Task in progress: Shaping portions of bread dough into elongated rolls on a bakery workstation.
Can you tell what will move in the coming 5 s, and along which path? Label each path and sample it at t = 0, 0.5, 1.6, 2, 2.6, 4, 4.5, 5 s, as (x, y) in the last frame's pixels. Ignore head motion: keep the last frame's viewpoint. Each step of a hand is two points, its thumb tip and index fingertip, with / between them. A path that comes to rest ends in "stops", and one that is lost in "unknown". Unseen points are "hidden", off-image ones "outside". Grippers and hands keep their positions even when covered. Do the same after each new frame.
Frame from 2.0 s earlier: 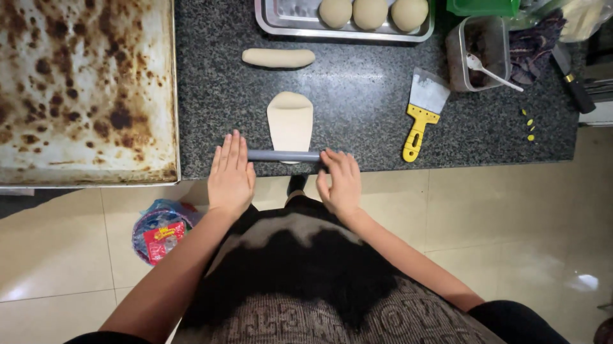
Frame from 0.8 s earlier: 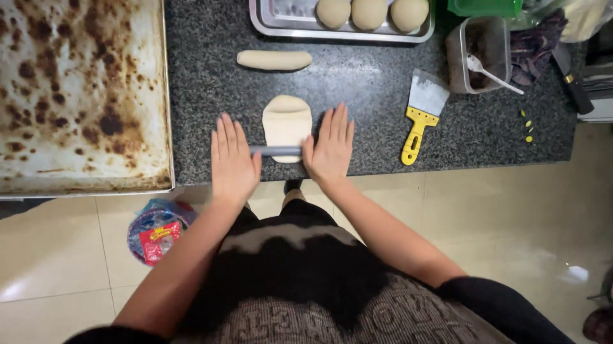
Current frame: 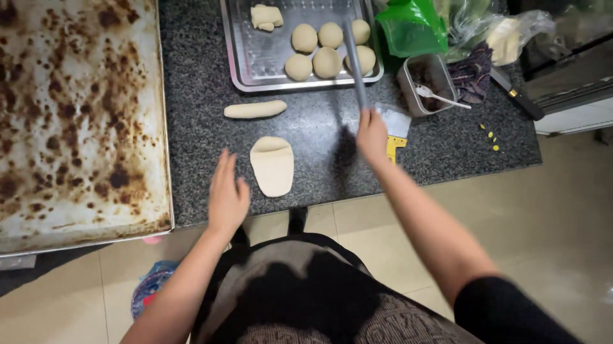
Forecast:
bread dough portion: (272, 166) (275, 158) (276, 155) (278, 154) (275, 156) (273, 170) (278, 168) (281, 174)
left hand: (239, 180)/(231, 155) (259, 155)/(264, 130) (275, 173)/(271, 148) (276, 175)/(275, 154) (278, 180)/(275, 158) (262, 179)/(262, 160) (274, 198)/(275, 178) (272, 190)/(273, 171)
right hand: (365, 109)/(364, 116) (296, 140)/(287, 123) (284, 174)/(280, 149) (287, 176)/(281, 157) (283, 178)/(279, 158) (290, 179)/(279, 161) (290, 200)/(282, 176) (296, 190)/(286, 172)

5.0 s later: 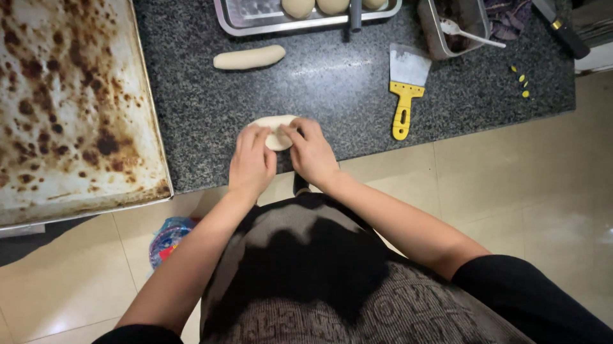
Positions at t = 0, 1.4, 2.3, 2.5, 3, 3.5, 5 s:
bread dough portion: (275, 131) (277, 128) (280, 130) (280, 134) (275, 103) (278, 127) (271, 109)
left hand: (267, 149)/(266, 129) (277, 160)/(276, 140) (270, 157)/(270, 142) (277, 149)/(272, 116) (264, 84)/(255, 69) (293, 138)/(268, 104) (292, 130)/(270, 88)
right hand: (294, 148)/(281, 129) (290, 157)/(281, 138) (299, 156)/(287, 141) (291, 146)/(286, 121) (295, 98)/(284, 77) (280, 139)/(281, 106) (281, 123)/(283, 90)

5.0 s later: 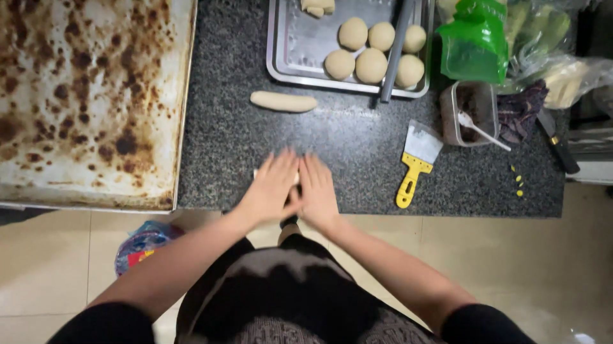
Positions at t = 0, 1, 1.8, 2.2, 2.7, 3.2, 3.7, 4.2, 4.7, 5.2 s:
gray rolling pin: (397, 50) (397, 50) (397, 50) (397, 50) (397, 50) (397, 50) (397, 50) (397, 50) (397, 50) (398, 67)
bread dough portion: (290, 177) (297, 206) (286, 169) (287, 160) (275, 156) stops
bread dough portion: (339, 64) (339, 64) (339, 64) (339, 64) (332, 93) (331, 109) (361, 185) (350, 189) (352, 181) (335, 192)
left hand: (304, 199)/(294, 157) (285, 208)/(296, 203) (272, 177)/(279, 152) (268, 166)/(271, 148) (248, 175)/(250, 165) (248, 191)/(251, 181) (360, 196)/(365, 183) (384, 194)/(387, 160) (389, 196)/(389, 156) (339, 195)/(324, 163)
right hand: (294, 188)/(304, 160) (314, 211)/(304, 199) (300, 177)/(297, 157) (301, 171)/(299, 149) (335, 111)/(319, 83) (327, 127)/(322, 92) (374, 191)/(389, 170) (415, 205)/(420, 185) (417, 186)/(419, 176) (361, 101)/(379, 94)

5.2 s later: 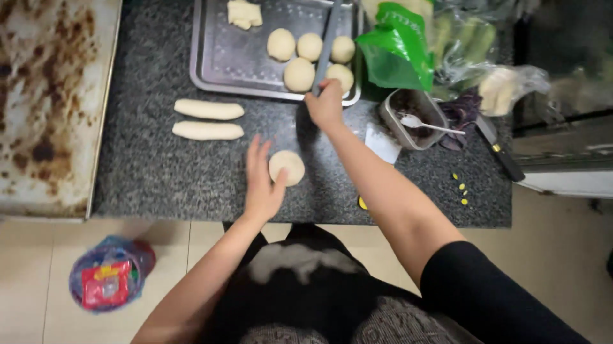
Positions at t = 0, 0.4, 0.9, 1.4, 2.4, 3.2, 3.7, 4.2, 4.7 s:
gray rolling pin: (327, 48) (301, 137) (286, 173) (283, 172) (267, 207) (268, 169) (269, 159) (285, 207) (331, 68)
left hand: (287, 172)/(269, 142) (222, 158)/(200, 130) (261, 167)/(238, 139) (254, 163)/(243, 128) (253, 210)/(251, 187) (259, 152)/(245, 119) (261, 149)/(248, 113) (248, 210)/(244, 186) (270, 152)/(274, 136)
right hand: (307, 89)/(322, 81) (318, 156)/(322, 130) (305, 178)/(309, 165) (309, 154)/(318, 123) (309, 206)/(312, 184) (303, 149)/(313, 122) (301, 144)/(318, 113) (318, 215)/(317, 200) (337, 103)/(347, 81)

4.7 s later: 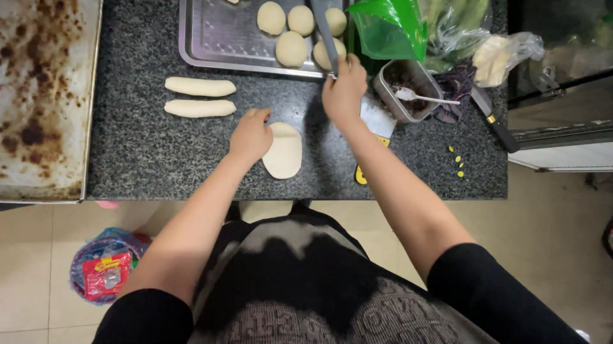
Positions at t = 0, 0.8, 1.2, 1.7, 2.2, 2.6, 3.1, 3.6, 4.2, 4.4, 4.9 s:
gray rolling pin: (325, 32) (331, 57) stops
bread dough portion: (282, 150) (279, 145) (280, 147) (279, 149) (280, 150) (280, 153) (280, 157) (283, 160) (282, 163) (284, 163) (290, 135)
left hand: (264, 129)/(268, 113) (282, 165)/(283, 143) (278, 163)/(278, 138) (279, 172)/(281, 151) (280, 181)/(281, 156) (282, 178)/(281, 156) (279, 188)/(281, 164) (275, 180)/(276, 158) (282, 193)/(284, 169) (272, 175)/(277, 156) (278, 142)/(286, 127)
right hand: (331, 77)/(341, 53) (287, 168)/(283, 147) (290, 160)/(284, 138) (294, 171)/(285, 152) (295, 180)/(288, 157) (295, 175)/(287, 159) (296, 186)/(286, 165) (300, 174)/(290, 161) (293, 195)/(287, 174) (299, 174)/(293, 163) (299, 145)/(298, 129)

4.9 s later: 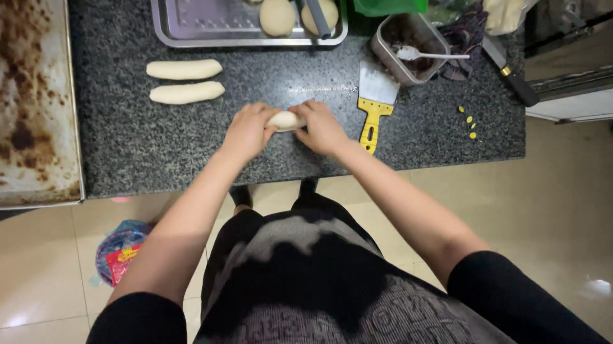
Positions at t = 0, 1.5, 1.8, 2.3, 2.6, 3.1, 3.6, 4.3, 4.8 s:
bread dough portion: (284, 120) (288, 108) (286, 131) (290, 154) (294, 165) (192, 134) (171, 116) (178, 108) (178, 108)
left hand: (272, 129)/(279, 113) (294, 95)/(273, 62) (289, 135)/(275, 101) (290, 182)/(290, 148) (279, 179)/(281, 155) (176, 148)/(173, 128) (151, 132)/(146, 108) outside outside
right hand: (294, 131)/(292, 114) (284, 92)/(293, 62) (285, 135)/(287, 104) (303, 175)/(301, 145) (310, 173)/(306, 151) (212, 143)/(210, 127) (197, 127)/(194, 105) (300, 86)/(304, 68) (295, 87)/(296, 72)

